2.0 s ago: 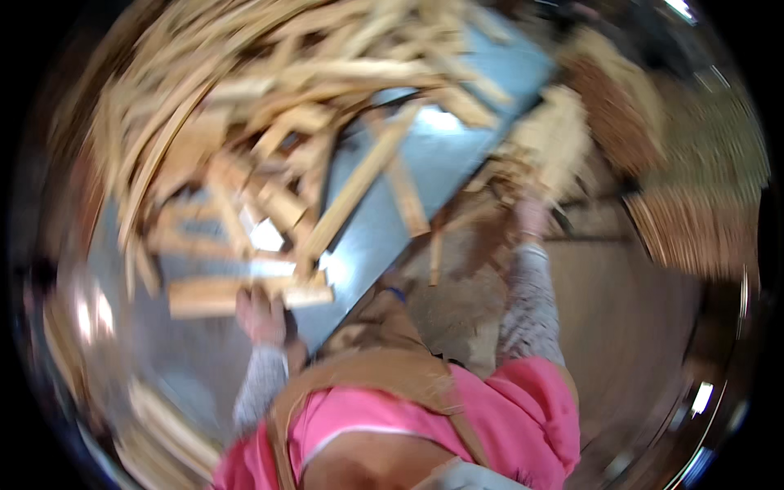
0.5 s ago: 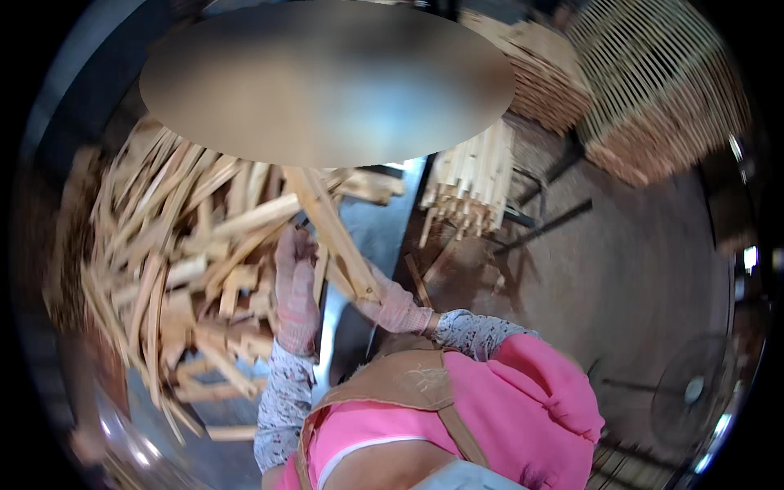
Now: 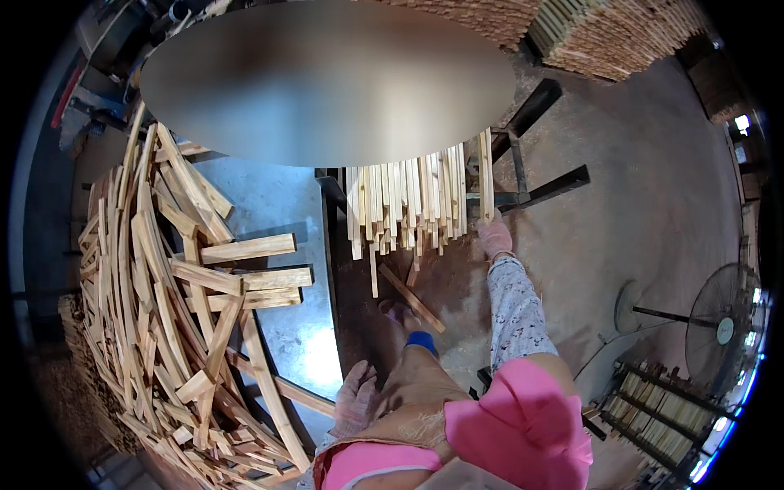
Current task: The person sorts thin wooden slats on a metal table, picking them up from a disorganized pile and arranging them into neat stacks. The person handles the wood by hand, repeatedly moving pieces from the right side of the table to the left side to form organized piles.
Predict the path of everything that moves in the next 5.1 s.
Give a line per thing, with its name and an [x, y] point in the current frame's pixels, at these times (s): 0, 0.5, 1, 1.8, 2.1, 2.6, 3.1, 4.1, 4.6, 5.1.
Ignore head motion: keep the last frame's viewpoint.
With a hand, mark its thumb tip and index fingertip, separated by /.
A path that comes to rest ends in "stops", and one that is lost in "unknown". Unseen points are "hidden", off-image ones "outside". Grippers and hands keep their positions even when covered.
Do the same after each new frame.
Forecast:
tan wooden slat: hidden hidden hidden hidden [214, 478] outside outside outside outside outside
left hand: [369, 381]/[362, 362] [359, 392]/[352, 380] [334, 470]/[325, 484] outside outside outside outside outside outside outside
right hand: [478, 219]/[492, 209] [453, 251]/[452, 243] [294, 397]/[267, 403] outside [231, 472]/[214, 466] outside outside outside outside outside

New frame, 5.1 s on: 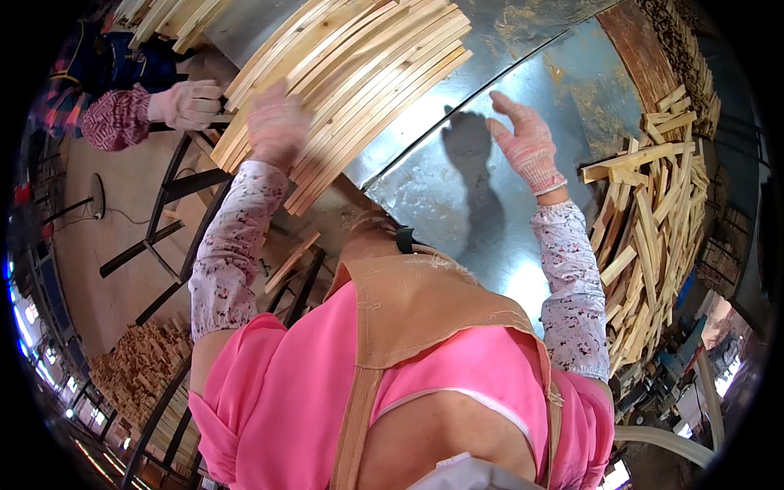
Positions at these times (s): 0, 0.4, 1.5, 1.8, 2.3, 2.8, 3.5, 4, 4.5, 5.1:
golden wooden slat: hidden hidden [494, 89] [416, 67] [393, 72] [347, 60] stops
curved wooden slat: hidden hidden [648, 163] [644, 158] [619, 142] [624, 155] [549, 140] [343, 69] [389, 111] [389, 111]
pale wooden slat: hidden hidden hidden hidden hidden hidden hidden hidden [568, 261] [527, 151]
pale wooden slat: hidden hidden hidden hidden hidden hidden hidden hidden [649, 308] [634, 251]
left hand: [310, 109]/[294, 95] [359, 150]/[354, 116] [471, 125]/[464, 102] [390, 95]/[390, 98] [373, 65]/[386, 91] [350, 153]/[353, 123] [452, 156]/[452, 138] [280, 112]/[273, 99] [522, 233]/[520, 230] [464, 200]/[455, 184]
right hand: [490, 123]/[492, 93] [451, 72]/[466, 51] [529, 58]/[497, 47] [600, 123]/[610, 114] [621, 156]/[625, 140] [613, 151]/[618, 137] [612, 158]/[620, 146] [574, 268]/[590, 242] [529, 267]/[539, 257] [583, 287]/[605, 289]

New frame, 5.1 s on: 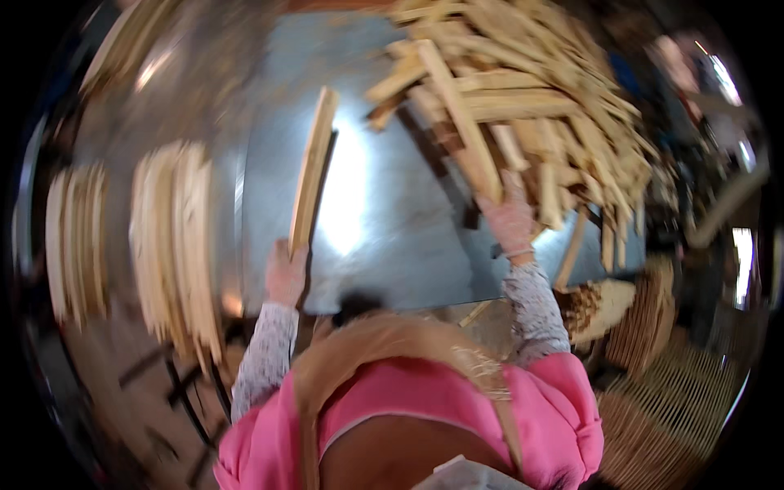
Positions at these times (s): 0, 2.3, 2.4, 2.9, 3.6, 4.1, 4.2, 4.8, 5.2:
pale wooden slat: [312, 169] [305, 196] [306, 197] [321, 204] [343, 199] [317, 203] [298, 207] [280, 201] [260, 213]
pale wooden slat: [461, 119] [311, 197] [310, 198] [327, 205] [358, 195] [323, 208] [300, 214] [272, 215] [254, 229]
tan wooden slat: hidden [380, 181] [371, 184] [338, 205] [366, 200] [335, 204] [316, 209] [300, 204] [278, 214]
long tan wooden slat: hidden [457, 155] [457, 155] [448, 126] [450, 115] [340, 192] [323, 203] [323, 184] [339, 191]
left hand: [307, 252]/[293, 248] [292, 198]/[329, 202] [297, 198]/[332, 202] [310, 212]/[341, 220] [342, 206]/[370, 205] [327, 226]/[309, 210] [310, 240]/[287, 222] [319, 286]/[291, 251] [282, 295]/[257, 279]
right hand: [480, 196]/[507, 171] [372, 222]/[372, 221] [367, 234]/[368, 229] [470, 192]/[486, 174] [461, 158]/[470, 137] [341, 227]/[340, 214] [330, 244]/[330, 231] [348, 232]/[345, 224] [372, 244]/[368, 230]

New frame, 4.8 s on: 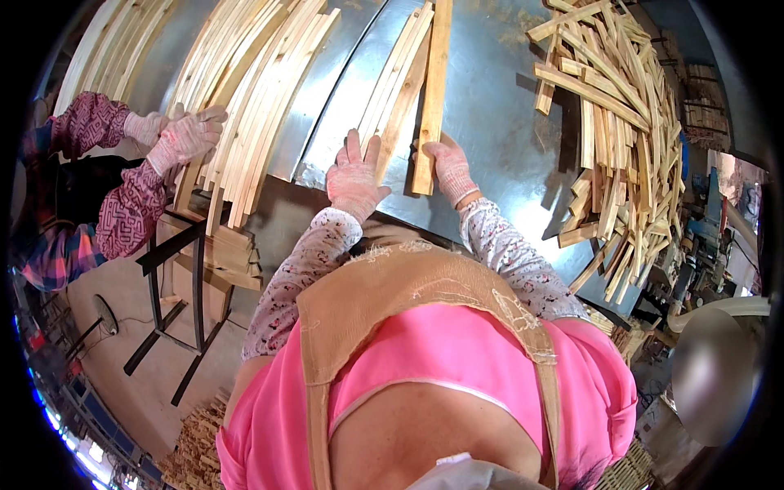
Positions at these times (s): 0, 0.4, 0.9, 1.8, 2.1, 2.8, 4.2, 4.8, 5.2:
pale wooden slat: [386, 86] [354, 89] hidden hidden hidden hidden hidden hidden hidden
pale wooden slat: [396, 88] [364, 93] hidden hidden hidden hidden hidden hidden hidden
tan wooden slat: [405, 98] [373, 98] hidden hidden hidden hidden hidden hidden hidden
long tan wooden slat: [432, 92] [468, 102] [547, 215] [588, 345] hidden hidden hidden hidden hidden
pale wooden slat: hidden hidden hidden hidden hidden hidden [572, 21] [514, 85] [443, 62]
curved wooden slat: hidden hidden hidden hidden hidden hidden [578, 97] [586, 66] [466, 89]
left hand: [383, 185]/[372, 139] [335, 181]/[315, 154] [484, 175]/[508, 147] [557, 306]/[556, 294] [578, 304]/[578, 292] [611, 156]/[596, 146] [602, 4]/outside [531, 96]/[523, 93] [470, 87]/[463, 86]
right hand: [426, 148]/[424, 141] [461, 166]/[457, 153] [572, 258]/[569, 240] [568, 335]/[565, 337] [578, 332]/[571, 336] [623, 179]/[623, 172] [568, 171]/[575, 151] [583, 103]/[589, 87] [483, 161]/[482, 152]

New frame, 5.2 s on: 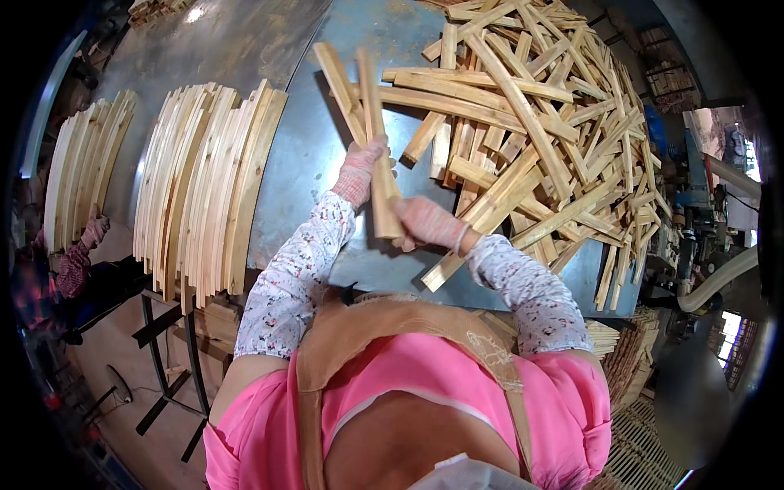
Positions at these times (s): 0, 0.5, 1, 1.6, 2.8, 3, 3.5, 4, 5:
pale wooden slat: [352, 122] [293, 180] [263, 200] [263, 200] hidden hidden hidden hidden hidden
curved wooden slat: [377, 145] [299, 180] [269, 202] [269, 202] hidden hidden hidden hidden hidden
bunch of wooden slats: [478, 104] [433, 88] [399, 72] [326, 179] [274, 222] [271, 208] [265, 175] stops
curved wooden slat: [521, 113] [521, 113] [521, 113] [521, 113] [521, 113] [521, 113] [521, 113] [480, 69] [426, 120]
left hand: [376, 143]/[374, 142] [275, 241]/[254, 218] [356, 159]/[330, 132] [338, 172]/[321, 172] [249, 292]/[245, 289] [253, 304]/[245, 291] [300, 223]/[290, 202] [434, 74]/[432, 48] [419, 81]/[433, 90]
right hand: [404, 215]/[402, 206] [481, 117]/[473, 81] [409, 80]/[395, 77] [332, 224]/[354, 204] [283, 205]/[312, 175] [274, 220]/[287, 197] [478, 165]/[494, 135] [549, 199]/[552, 178] [494, 197]/[501, 163]

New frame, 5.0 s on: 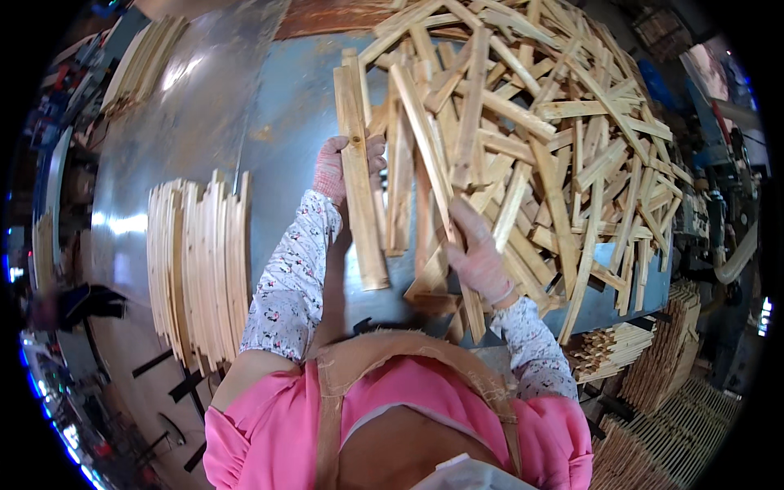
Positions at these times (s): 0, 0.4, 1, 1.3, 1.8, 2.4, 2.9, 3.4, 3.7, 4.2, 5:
curved wooden slat: [359, 178] [292, 262] [261, 252] [261, 252] [261, 252] [261, 252] hidden hidden hidden hidden hidden
long wooden slat: [437, 190] [306, 229] [288, 256] [288, 256] [288, 256] [288, 256] [288, 256] [283, 255] [272, 255] stops
tan wooden slat: [369, 150] [369, 150] [374, 131] [371, 149] [324, 275] [330, 247] [280, 243] [270, 259] [259, 259] [259, 257] hidden
bunch of wooden slats: hidden [396, 156] [403, 135] [410, 160] [350, 208] [345, 188] [374, 184] [337, 213] [335, 213] [317, 247] [321, 261]
pale wooden slat: hidden hidden hidden hidden hidden [431, 66] [388, 178] stops
left hand: [346, 135]/[369, 137] [285, 259]/[287, 252] [371, 171]/[359, 144] [352, 204]/[354, 194] [324, 342]/[332, 323] [323, 324]/[322, 305] [307, 333]/[293, 315] [287, 341]/[269, 324] [284, 336]/[259, 312] [271, 332]/[259, 311] [324, 343]/[310, 311]
right hand: [450, 244]/[451, 204] [293, 248]/[307, 219] [395, 212]/[418, 180] [415, 208]/[432, 176] [364, 253]/[357, 232] [447, 109]/[472, 103] [364, 205]/[392, 181] [321, 210]/[339, 191] [323, 208]/[343, 191] [313, 258]/[323, 239] [302, 261]/[327, 221]

